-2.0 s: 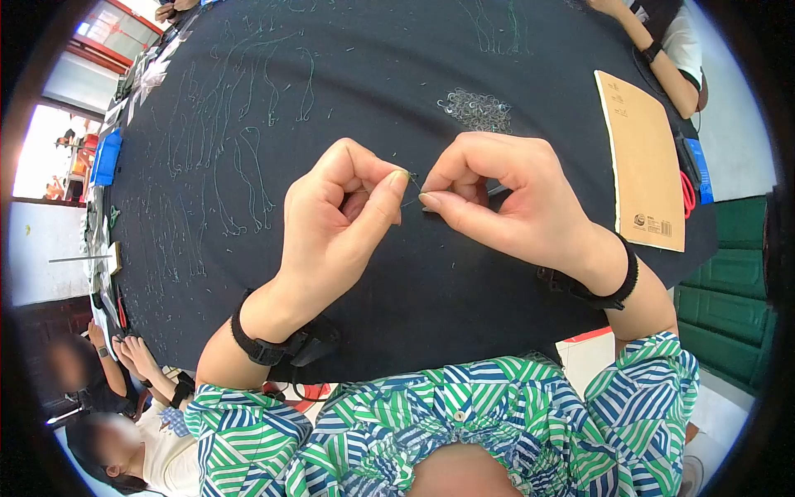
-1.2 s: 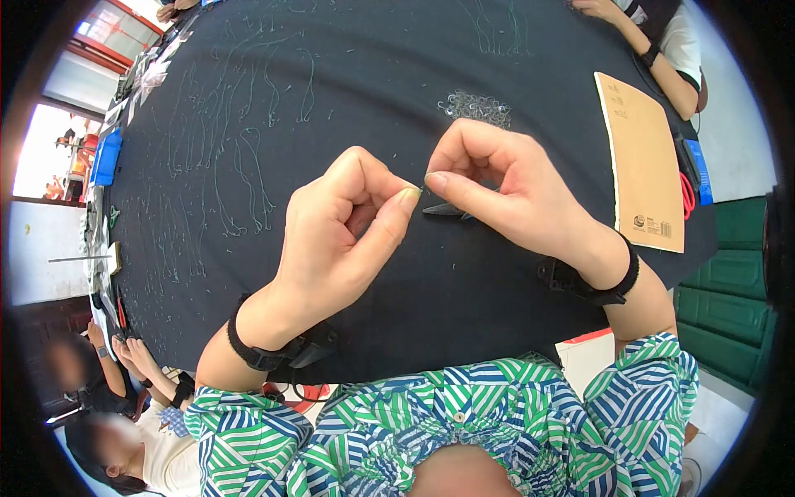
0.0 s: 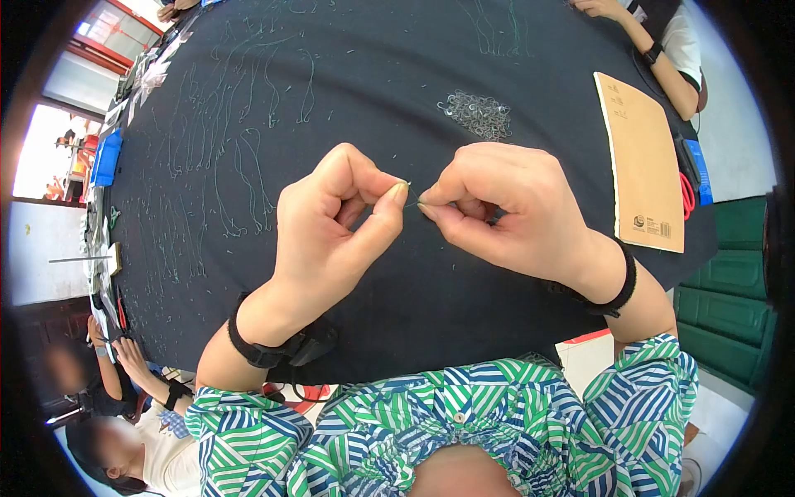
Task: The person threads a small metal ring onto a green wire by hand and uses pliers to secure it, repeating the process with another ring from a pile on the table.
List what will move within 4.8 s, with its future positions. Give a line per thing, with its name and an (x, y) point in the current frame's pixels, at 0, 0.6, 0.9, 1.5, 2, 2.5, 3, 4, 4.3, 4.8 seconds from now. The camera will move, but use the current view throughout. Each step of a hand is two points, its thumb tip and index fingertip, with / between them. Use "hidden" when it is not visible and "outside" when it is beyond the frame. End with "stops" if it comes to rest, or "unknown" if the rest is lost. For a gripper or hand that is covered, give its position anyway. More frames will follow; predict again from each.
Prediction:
left hand: (398, 194)/(383, 197) (412, 207)/(397, 210) (411, 204)/(396, 208) (396, 184)/(387, 192) (404, 199)/(393, 203) (407, 194)/(396, 199) (395, 182)/(389, 188) (398, 187)/(395, 187) (406, 199)/(403, 199) (396, 186)/(394, 189)
right hand: (442, 212)/(453, 202) (440, 186)/(447, 177) (433, 185)/(438, 183) (429, 216)/(440, 214) (448, 196)/(450, 184) (432, 185)/(438, 185) (436, 217)/(451, 208) (436, 216)/(445, 207) (444, 187)/(449, 179) (439, 216)/(451, 206)

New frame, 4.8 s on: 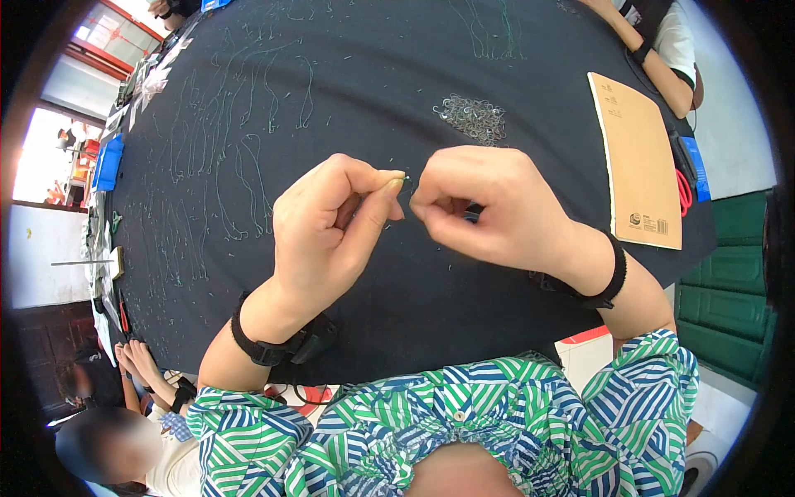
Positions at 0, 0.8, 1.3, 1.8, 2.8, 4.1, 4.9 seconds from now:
pliers with gray and blue handles: (472, 214) (472, 214) (472, 214) (472, 214) (472, 214) (448, 192) (431, 155)
green wire with metal rings: (407, 188) (410, 189) (420, 189) (408, 191) (379, 168) (360, 146) (359, 144)
left hand: (390, 188)/(388, 190) (391, 191)/(388, 190) (406, 205)/(396, 205) (391, 187)/(388, 188) (353, 152)/(361, 152) (351, 148)/(349, 150) (350, 151)/(349, 153)
right hand: (432, 216)/(443, 206) (429, 212)/(434, 203) (434, 179)/(439, 169) (430, 215)/(434, 208) (421, 250)/(428, 243) (481, 220)/(492, 197) (465, 197)/(485, 173)

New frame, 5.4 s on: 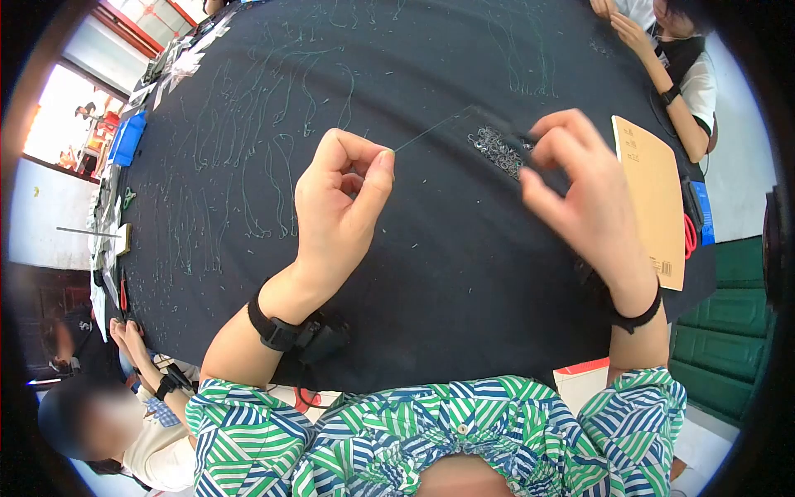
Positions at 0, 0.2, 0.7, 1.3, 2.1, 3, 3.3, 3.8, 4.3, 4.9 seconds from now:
pliers with gray and blue handles: (519, 137) (567, 105) (575, 104) (601, 102) (478, 237) stops
green wire with metal rings: (429, 129) (451, 112) (454, 109) (400, 120) (456, 154) (464, 176) (463, 174) (453, 172) (454, 110) (557, 112)
left hand: (386, 154)/(381, 161) (383, 153)/(378, 160) (384, 149)/(383, 153) (361, 137)/(363, 141) (420, 191)/(421, 186) (438, 216)/(443, 209) (442, 221)/(441, 215) (434, 220)/(436, 216) (411, 137)/(417, 145) (505, 158)/(507, 155)
right hand: (538, 174)/(556, 166) (582, 131)/(601, 130) (586, 129)/(601, 126) (606, 118)/(617, 116) (508, 241)/(510, 224) (474, 223)/(476, 226) (472, 225)/(481, 228) (473, 228)/(482, 222) (522, 75)/(539, 80) (639, 84)/(627, 94)

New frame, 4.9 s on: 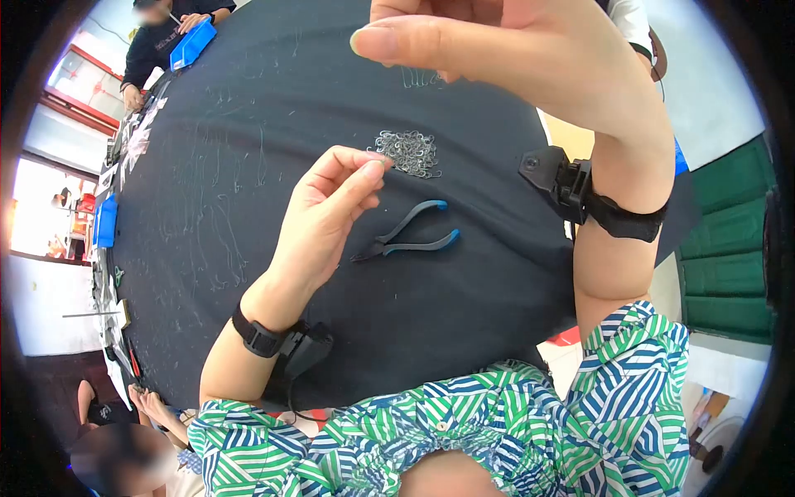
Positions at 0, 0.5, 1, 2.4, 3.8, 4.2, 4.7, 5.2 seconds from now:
green wire with metal rings: (374, 109) (363, 110) (364, 105) (288, 162) (234, 233) (162, 297) (166, 331) hidden
left hand: (372, 166)/(376, 161) (385, 156)/(391, 161) (360, 164)/(359, 168) (281, 181)/(280, 177) (193, 267)/(197, 266) (119, 314)/(123, 318) (144, 337)/(146, 337) (144, 351)/(147, 360)
right hand: (372, 46)/(399, 57) (335, 46)/(364, 59) (366, 19)/(390, 31) (312, 157)/(296, 148) (308, 185)/(311, 179) (305, 237)/(304, 228) (325, 217)/(327, 206) (445, 76)/(445, 67)

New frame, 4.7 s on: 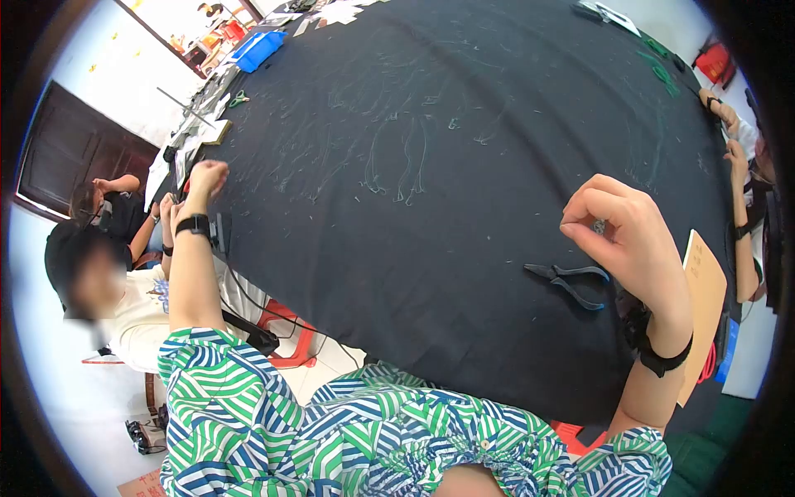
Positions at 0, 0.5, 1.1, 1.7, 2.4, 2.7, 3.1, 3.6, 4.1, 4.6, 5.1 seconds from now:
thin green wire: hidden hidden (658, 166) (636, 205) (606, 215) (599, 210) (597, 222) (588, 227) (519, 253) stops
left hand: (224, 166)/(225, 167) (210, 176)/(205, 186) (454, 263)/(456, 242) (532, 318)/(558, 301) (572, 171)/(586, 161) (573, 206)/(565, 220) (528, 231)/(535, 194) (578, 215)/(578, 224) (564, 214)/(558, 221) (572, 222)/(565, 226) (569, 218)/(563, 224)
right hand: (575, 230)/(580, 224) (663, 195)/(664, 188) (658, 187)/(659, 184) (647, 220)/(648, 216) (625, 228)/(620, 226) (624, 224)/(624, 226) (620, 226)/(627, 225) (609, 232)/(614, 229) (640, 223)/(640, 220) (627, 250)/(628, 244) (627, 244)/(627, 242)

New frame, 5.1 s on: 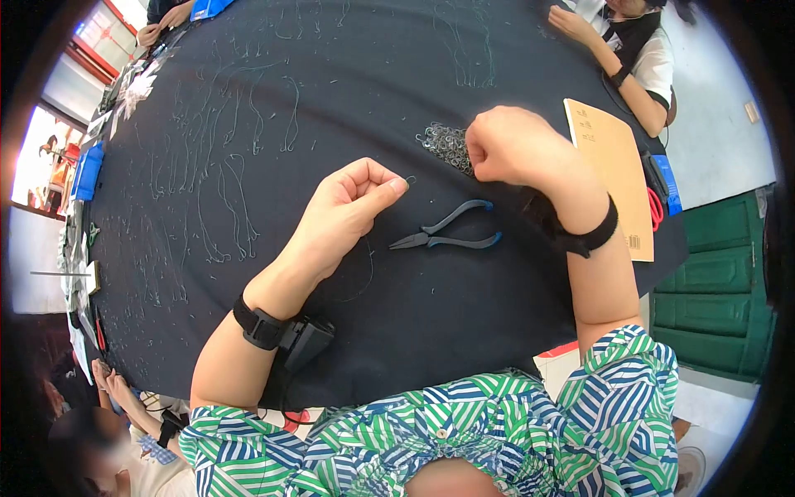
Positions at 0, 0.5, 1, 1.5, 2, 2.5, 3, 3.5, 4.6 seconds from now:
thin green wire: (370, 255) (359, 242) (364, 243) (352, 231) (355, 239) (359, 249) (354, 253) (351, 258) (344, 264)
small metal ring hook: hidden (379, 147) (369, 145) (371, 141) (375, 145) (386, 156) stops
left hand: (400, 180)/(398, 189) (350, 144)/(356, 148) (359, 148)/(354, 167) (353, 143)/(357, 158) (359, 146)/(364, 159) (371, 154)/(386, 165) (367, 155)/(381, 165) (374, 159)/(381, 172) (373, 159)/(381, 168)
right hand: (490, 161)/(490, 159) (390, 138)/(396, 135) (390, 140)/(390, 134) (399, 138)/(402, 127) (397, 139)/(398, 132) (408, 149)/(414, 143) (399, 154)/(407, 146) stops

